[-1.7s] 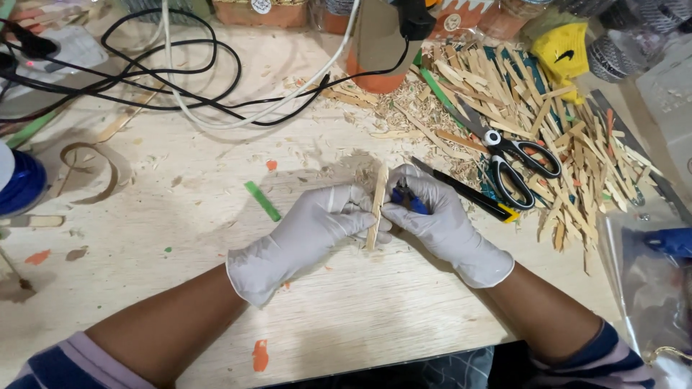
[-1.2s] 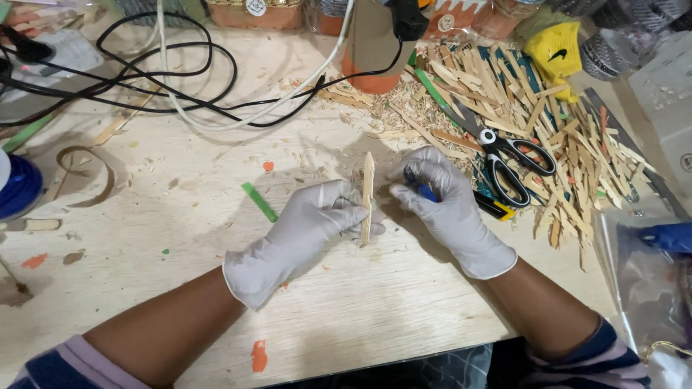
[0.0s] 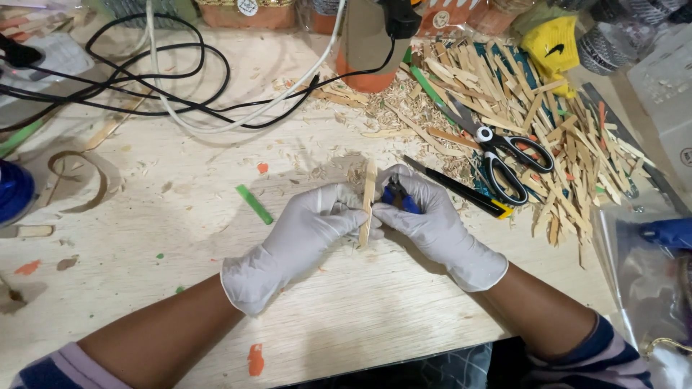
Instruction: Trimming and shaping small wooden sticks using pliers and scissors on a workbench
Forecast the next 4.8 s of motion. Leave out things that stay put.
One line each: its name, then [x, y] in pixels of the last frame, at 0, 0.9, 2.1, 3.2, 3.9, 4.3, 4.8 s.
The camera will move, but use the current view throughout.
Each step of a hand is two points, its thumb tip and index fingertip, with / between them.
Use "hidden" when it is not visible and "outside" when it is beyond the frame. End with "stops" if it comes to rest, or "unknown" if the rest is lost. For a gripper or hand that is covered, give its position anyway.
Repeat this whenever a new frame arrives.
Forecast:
notched wooden craft stick: [368, 203] [371, 202] [360, 193] [365, 202] [373, 217] [350, 188] [342, 179]
blue-handled cutting pliers: [401, 197] [404, 191] [396, 188] [400, 190] [414, 183] [406, 186] [386, 211]
left hand: [383, 221]/[380, 213] [391, 219]/[389, 202] [364, 207]/[359, 177] [377, 219]/[370, 188] [376, 239]/[386, 209] [358, 208]/[355, 184] [347, 192]/[345, 178]
right hand: [360, 209]/[367, 200] [371, 208]/[376, 197] [371, 194]/[369, 182] [382, 194]/[377, 188] [393, 187]/[406, 172] [390, 189]/[404, 167] [361, 223]/[380, 200]

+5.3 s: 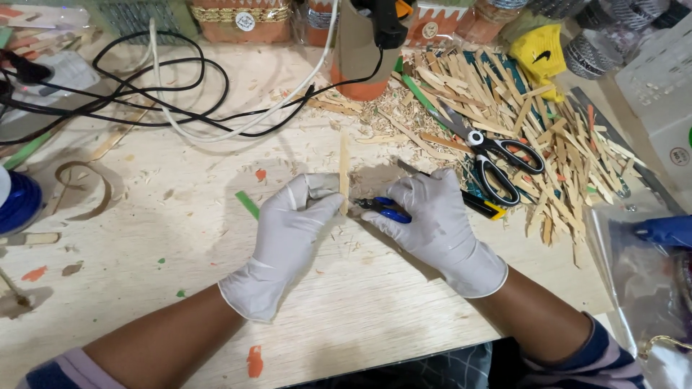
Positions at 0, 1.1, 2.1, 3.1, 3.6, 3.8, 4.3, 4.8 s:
notched wooden craft stick: [344, 175] [348, 178] [354, 178] [349, 179] [359, 178] [359, 179] stops
left hand: [350, 200]/[345, 179] [358, 207]/[346, 183] [356, 213]/[350, 187] [362, 214]/[356, 201] [359, 219]/[353, 201] [362, 220]/[353, 202] [357, 222]/[352, 211] [361, 229]/[356, 225]
right hand: [357, 216]/[375, 194] [359, 221]/[367, 202] [370, 220]/[382, 210] [366, 220]/[381, 206] [361, 228]/[368, 214] [356, 226]/[362, 215] [368, 229]/[382, 214] [371, 230]/[383, 204]

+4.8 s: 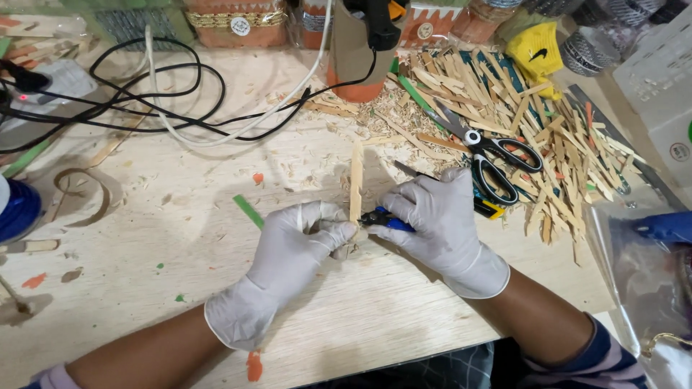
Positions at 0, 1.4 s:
notched wooden craft stick: [356, 186] [367, 209]
blue-handled cutting pliers: [389, 220] [459, 156]
left hand: [359, 230]/[354, 227] [361, 246]/[358, 240]
right hand: [369, 232]/[380, 205] [441, 151]/[458, 129]

